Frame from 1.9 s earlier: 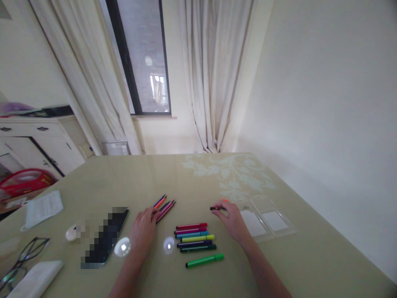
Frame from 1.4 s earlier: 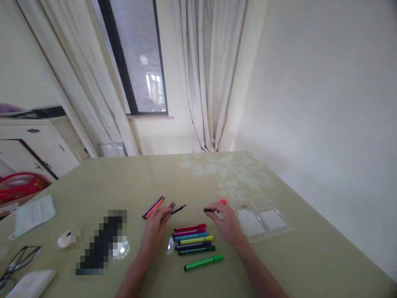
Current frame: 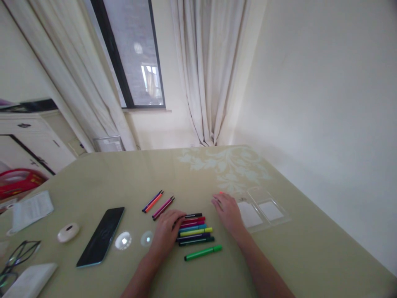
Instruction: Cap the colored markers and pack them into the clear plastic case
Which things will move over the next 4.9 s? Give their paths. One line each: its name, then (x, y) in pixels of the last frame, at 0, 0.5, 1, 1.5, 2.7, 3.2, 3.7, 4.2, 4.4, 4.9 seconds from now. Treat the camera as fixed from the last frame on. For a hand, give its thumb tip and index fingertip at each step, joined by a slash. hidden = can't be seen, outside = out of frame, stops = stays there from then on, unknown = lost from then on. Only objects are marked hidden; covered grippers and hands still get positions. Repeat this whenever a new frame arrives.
dark blue marker: (152, 200) (152, 200) (162, 199) (185, 207) (184, 206) (185, 206) (185, 206) (185, 206) (189, 207) (190, 210)
dark blue marker cap: hidden (222, 200) (215, 201) (209, 203) (210, 202) (209, 202) (210, 200) (206, 203) (204, 205) (203, 208)
left hand: (184, 217)/(187, 216) (142, 208)/(143, 204) (155, 204)/(156, 199) (174, 209)/(176, 205) (174, 208)/(175, 204) (175, 209)/(176, 204) (175, 208)/(176, 204) (175, 207)/(176, 204) (178, 209)/(178, 206) (181, 213)/(182, 212)
right hand: (214, 200)/(211, 197) (223, 201)/(220, 198) (216, 203)/(214, 200) (211, 202)/(211, 200) (212, 203)/(208, 199) (209, 206)/(212, 202) (210, 204)/(208, 195) (204, 206)/(206, 202) (202, 208)/(203, 204) (200, 209)/(201, 207)

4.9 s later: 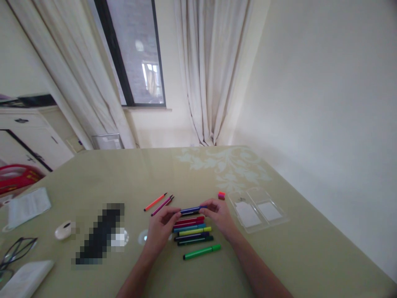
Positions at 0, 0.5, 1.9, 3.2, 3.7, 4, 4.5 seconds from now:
brown marker: (167, 203) (168, 203) (185, 208) (192, 211) (192, 213) (192, 215) (187, 217)
brown marker cap: (221, 199) (222, 198) (207, 204) (205, 208) (204, 211) (203, 212) hidden
left hand: (181, 213)/(181, 211) (164, 207)/(167, 206) (177, 212)/(179, 210) (181, 215)/(183, 213) (182, 217)/(185, 214) (183, 216)/(186, 215) (177, 213)/(181, 212)
right hand: (200, 209)/(201, 207) (223, 200)/(220, 197) (209, 202)/(210, 202) (201, 209)/(198, 206) (202, 211)/(197, 210) (201, 211)/(195, 212) (222, 197)/(219, 192)

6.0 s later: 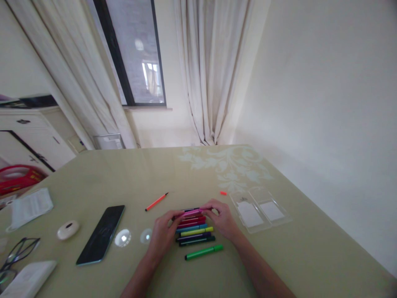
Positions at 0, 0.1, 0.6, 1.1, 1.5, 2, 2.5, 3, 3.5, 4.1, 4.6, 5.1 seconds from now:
light green marker: (204, 252) (204, 252) (204, 252) (204, 252) (204, 252) (204, 252) (204, 252) (207, 244) (187, 216) (176, 221) (178, 223) (192, 218)
dark green marker: (197, 242) (197, 242) (197, 242) (197, 242) (197, 242) (197, 242) (197, 242) (205, 240) (184, 216) (174, 219) (171, 228) (167, 246)
dark purple marker: (194, 238) (194, 238) (194, 238) (194, 238) (194, 238) (194, 238) (194, 238) (203, 235) hidden hidden hidden (163, 233)
yellow marker: (197, 232) (197, 232) (197, 232) (197, 232) (197, 232) (197, 232) (197, 232) (206, 230) (185, 210) (175, 212) (171, 217) (166, 225)
red marker: (192, 221) (192, 221) (192, 221) (192, 221) (192, 221) (192, 221) hidden hidden hidden (173, 203) (169, 213) (169, 213)
black marker: (190, 209) (190, 209) (190, 209) (190, 209) hidden hidden hidden (186, 206) (167, 196) (153, 202) stops
pink marker: (192, 212) (192, 213) (160, 212) stops
orange marker: (156, 202) (156, 202) (158, 200) (179, 204) (188, 207) (190, 210) (192, 209) (190, 208) (168, 199) (154, 205) (157, 203) (157, 203)
clear plastic case: (261, 209) (261, 209) (261, 209) (261, 209) (261, 209) (261, 209) (261, 209) (261, 209) (251, 212) (223, 212) (221, 212) (224, 218)
orange marker cap: (223, 193) (223, 193) (222, 193) (213, 198) (204, 203) (202, 208) (202, 207) hidden hidden hidden hidden hidden
left hand: (182, 216)/(184, 214) (182, 215)/(183, 213) (154, 206)/(154, 199) (171, 208)/(173, 204) (177, 211)/(179, 209) (180, 214)/(182, 211) (184, 218)/(185, 203) (214, 249)/(205, 208) (192, 215)/(184, 192) (182, 218)/(174, 197) (184, 216)/(182, 216) (190, 208)/(190, 219)
right hand: (201, 209)/(200, 211) (200, 210)/(199, 212) (225, 198)/(222, 193) (213, 200)/(211, 199) (207, 203)/(203, 203) (204, 206)/(201, 208) (202, 206)/(199, 207) (225, 193)/(220, 191) (243, 198)/(241, 194) (221, 202)/(218, 197) (217, 202)/(215, 200) (197, 209)/(194, 205)

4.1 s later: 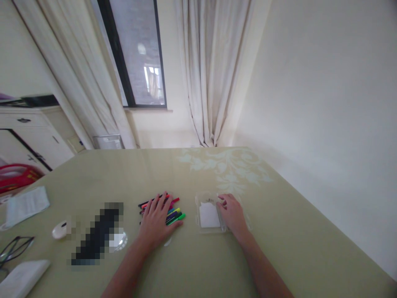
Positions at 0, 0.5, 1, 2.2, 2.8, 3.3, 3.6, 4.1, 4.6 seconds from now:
light green marker: (174, 221) (177, 223) (191, 219) (203, 222) (200, 224) (199, 224) (199, 224) stops
dark green marker: (172, 219) (169, 227) (164, 243) (164, 243) (164, 243) (164, 243) (164, 243) (177, 226) (194, 227)
yellow marker: (173, 212) (169, 217) (164, 224) stops
red marker: (172, 202) (167, 211) stops
left hand: (180, 219)/(173, 197) (182, 217)/(180, 217) (188, 208)/(188, 220) (200, 238)/(201, 215) (199, 237)/(203, 219) (199, 236)/(202, 222) (199, 236)/(202, 221) (178, 217)/(174, 219) (190, 212)/(191, 217)
right hand: (220, 203)/(217, 198) (216, 203)/(213, 201) (195, 209)/(193, 205) (204, 200)/(203, 196) (201, 210)/(196, 208) (202, 211)/(196, 211) (202, 211)/(196, 210) (203, 210)/(195, 206) (196, 207)/(194, 206)

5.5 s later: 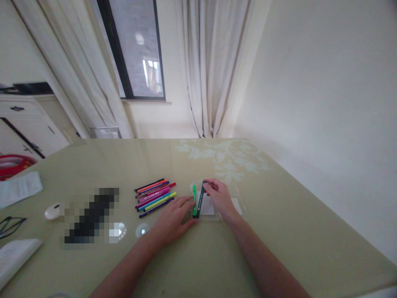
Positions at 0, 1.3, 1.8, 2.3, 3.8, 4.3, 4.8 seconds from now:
dark purple marker: (156, 208) (169, 201) (187, 199) (195, 197) (202, 203) stops
yellow marker: (160, 203) (160, 203) (160, 203) (160, 203) (151, 207) (174, 204) (177, 210)
left hand: (195, 220)/(198, 203) (172, 198)/(171, 196) (184, 197)/(189, 199) (192, 203)/(192, 197) (181, 198)/(184, 196) (177, 198)/(178, 200) (179, 199)/(175, 204)
right hand: (204, 184)/(203, 181) (200, 190)/(197, 188) (187, 200)/(186, 194) (201, 184)/(203, 182) (202, 192)/(199, 190) (203, 186)/(199, 186) (198, 190)/(195, 191)

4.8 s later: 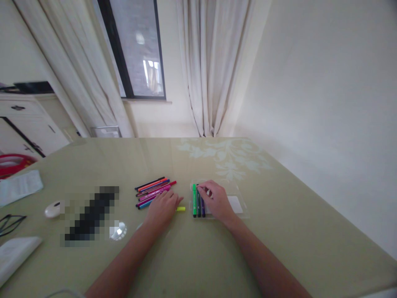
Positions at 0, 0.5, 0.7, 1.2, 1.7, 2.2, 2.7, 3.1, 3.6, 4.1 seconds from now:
yellow marker: (177, 209) (185, 200) (193, 190) (210, 191) (205, 201) stops
light blue marker: (145, 205) (145, 205) (145, 205) (145, 205) (145, 205) (145, 205) (169, 199) (188, 198) (205, 193) (207, 202)
left hand: (180, 198)/(176, 203) (182, 193)/(182, 201) (185, 195)/(186, 197) (195, 210)/(197, 206) (199, 221)/(207, 208) (196, 209)/(199, 202) (176, 198)/(174, 197) (187, 195)/(190, 199) (196, 205)/(198, 200) (200, 224)/(207, 208)
right hand: (199, 189)/(196, 190) (187, 200)/(184, 198) (204, 182)/(201, 180) (216, 176)/(213, 174) (204, 191)/(202, 185) (205, 191)/(204, 192) (209, 182)/(206, 182) (190, 195)/(189, 194) (213, 175)/(210, 176) (206, 184)/(204, 182)

